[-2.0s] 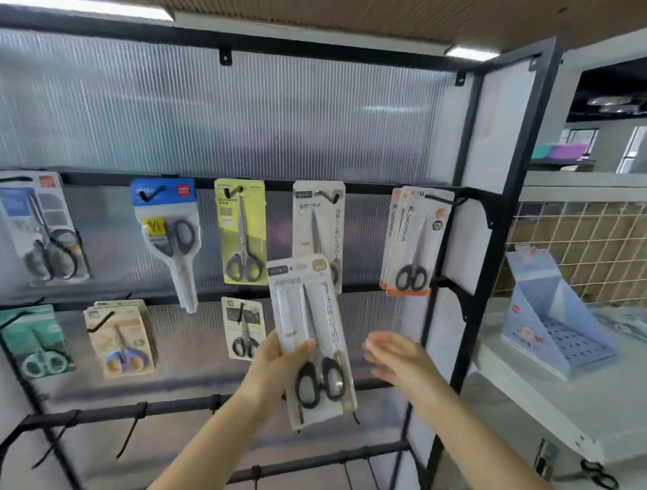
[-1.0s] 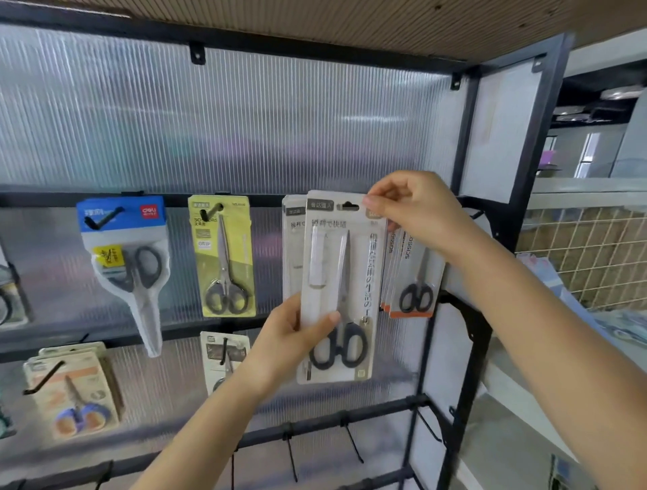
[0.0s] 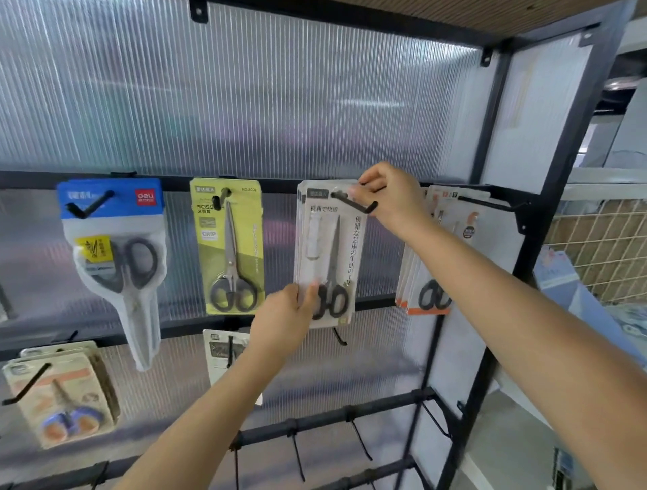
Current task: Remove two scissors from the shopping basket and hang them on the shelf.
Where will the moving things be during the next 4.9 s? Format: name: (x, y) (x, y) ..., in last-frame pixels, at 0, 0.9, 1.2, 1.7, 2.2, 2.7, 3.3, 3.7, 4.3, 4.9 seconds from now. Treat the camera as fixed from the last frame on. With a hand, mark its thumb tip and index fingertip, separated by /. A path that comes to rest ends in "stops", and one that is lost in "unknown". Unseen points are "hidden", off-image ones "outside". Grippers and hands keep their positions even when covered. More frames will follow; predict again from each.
left hand: (314, 278)/(302, 306) (339, 325)/(303, 335) outside outside outside outside outside outside outside outside
right hand: (347, 185)/(358, 183) (486, 387)/(495, 365) outside unknown

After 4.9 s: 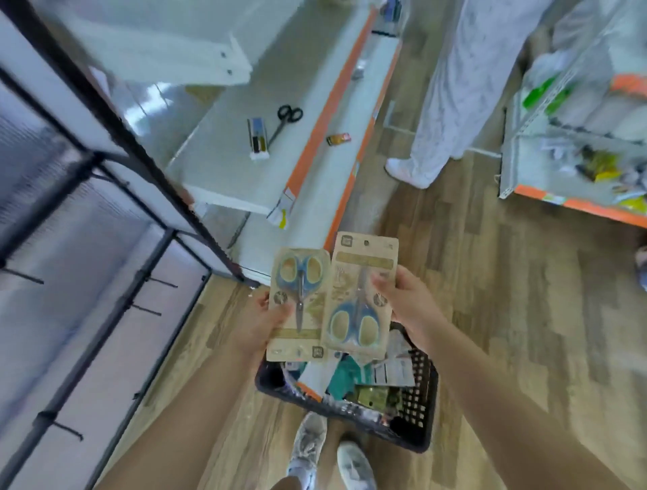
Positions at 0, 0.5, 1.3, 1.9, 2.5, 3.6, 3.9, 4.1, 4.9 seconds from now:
blue scissors in beige pack: (360, 295) (61, 310) hidden hidden hidden hidden hidden hidden hidden
blue scissors in beige pack: (299, 305) outside hidden hidden hidden hidden hidden hidden hidden
left hand: (296, 307)/(295, 302) outside unknown
right hand: (372, 274)/(365, 268) (92, 212)/(79, 230) unknown

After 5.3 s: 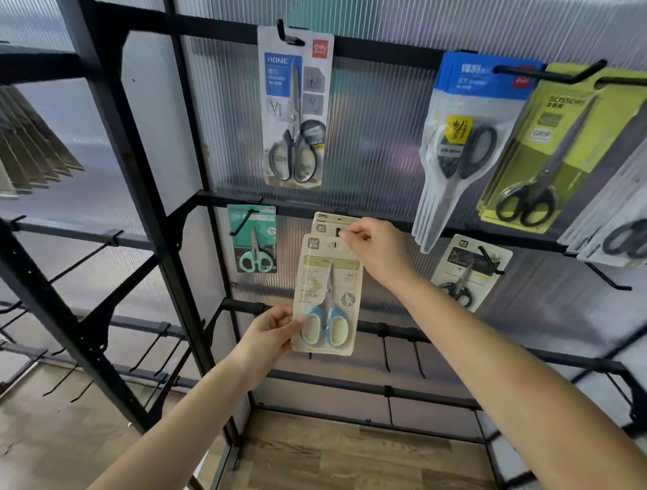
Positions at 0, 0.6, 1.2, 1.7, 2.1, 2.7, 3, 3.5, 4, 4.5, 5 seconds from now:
blue scissors in beige pack: (329, 295) (331, 290) (334, 256) stops
left hand: (305, 318)/(310, 317) (311, 311)/(315, 307) (306, 286)/(302, 286) (475, 418)/(468, 415) outside outside outside outside outside outside outside
right hand: (343, 231)/(342, 231) (343, 235)/(341, 235) (364, 229)/(366, 225) (576, 466)/(594, 457) outside outside outside outside outside outside outside

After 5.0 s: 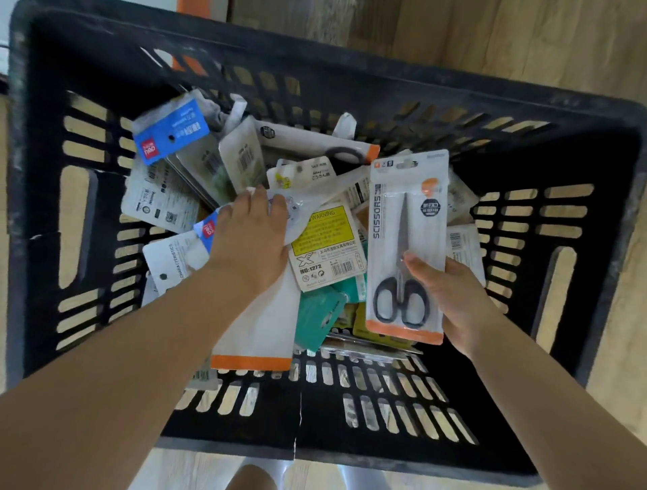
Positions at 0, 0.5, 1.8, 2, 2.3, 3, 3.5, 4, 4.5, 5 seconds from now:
black scissors in white pack with orange bottom stripe: (406, 245) (425, 233) hidden hidden hidden hidden hidden hidden hidden hidden
grey scissors in blue-topped sleeve: (288, 212) (241, 263) hidden hidden hidden hidden hidden hidden hidden hidden
left hand: (285, 237)/(274, 186) (226, 273)/(234, 280) unknown
right hand: (400, 255)/(397, 255) (421, 249)/(417, 247) unknown

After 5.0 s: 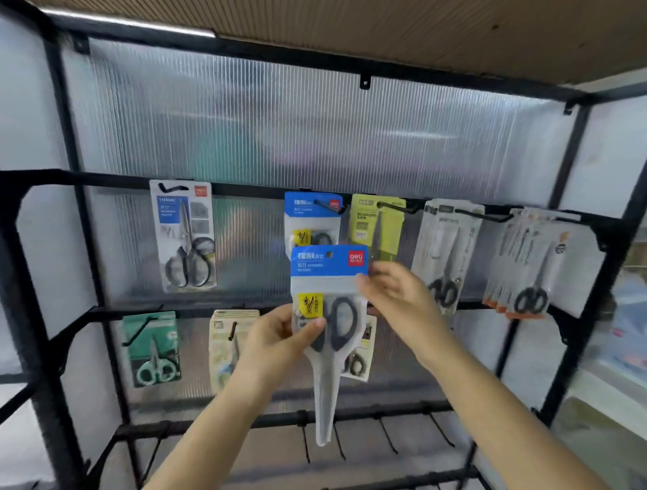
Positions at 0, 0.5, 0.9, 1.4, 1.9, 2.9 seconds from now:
grey scissors in blue-topped sleeve: (329, 318) (347, 269) (338, 273) (317, 245) (312, 247) (312, 247)
left hand: (320, 321)/(327, 321) (339, 269)/(345, 269) (330, 271)/(337, 271) (310, 248)/(301, 262) (389, 326)/(383, 327) outside
right hand: (352, 278)/(355, 268) (353, 198)/(354, 203) (345, 204)/(343, 206) (322, 197)/(336, 200) (410, 291)/(416, 275) outside

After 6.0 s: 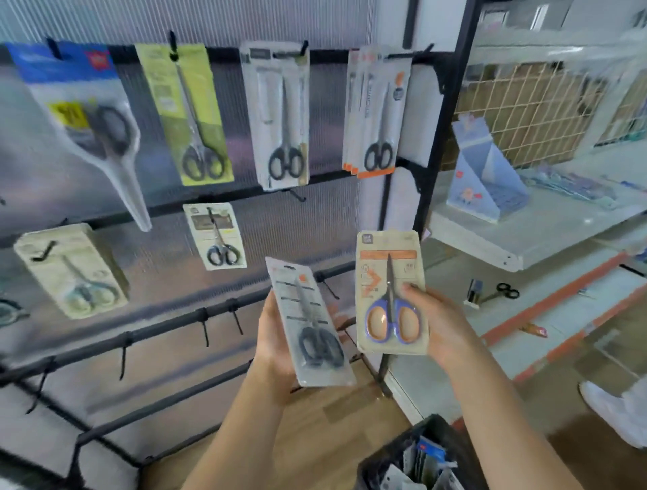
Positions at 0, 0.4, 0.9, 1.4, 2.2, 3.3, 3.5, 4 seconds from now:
purple-orange scissors in beige pack: (390, 293) (373, 264) (379, 190) (238, 265) (76, 308) (76, 279) stops
black scissors in white pack with orange dot: (308, 323) (294, 303) (296, 235) (164, 324) outside (16, 330) (78, 314) (255, 279)
left hand: (290, 281)/(330, 292) (287, 272)/(309, 280) (293, 212)/(299, 210) (152, 306)/(167, 302) outside (6, 318)/(35, 310) (80, 299)/(95, 285) (251, 265)/(268, 265)
right hand: (398, 286)/(388, 285) (379, 253)/(368, 253) (386, 179)/(379, 179) (240, 251)/(235, 251) (62, 287)/(61, 292) (88, 248)/(97, 263) (93, 230)/(85, 247) (266, 211)/(266, 222)

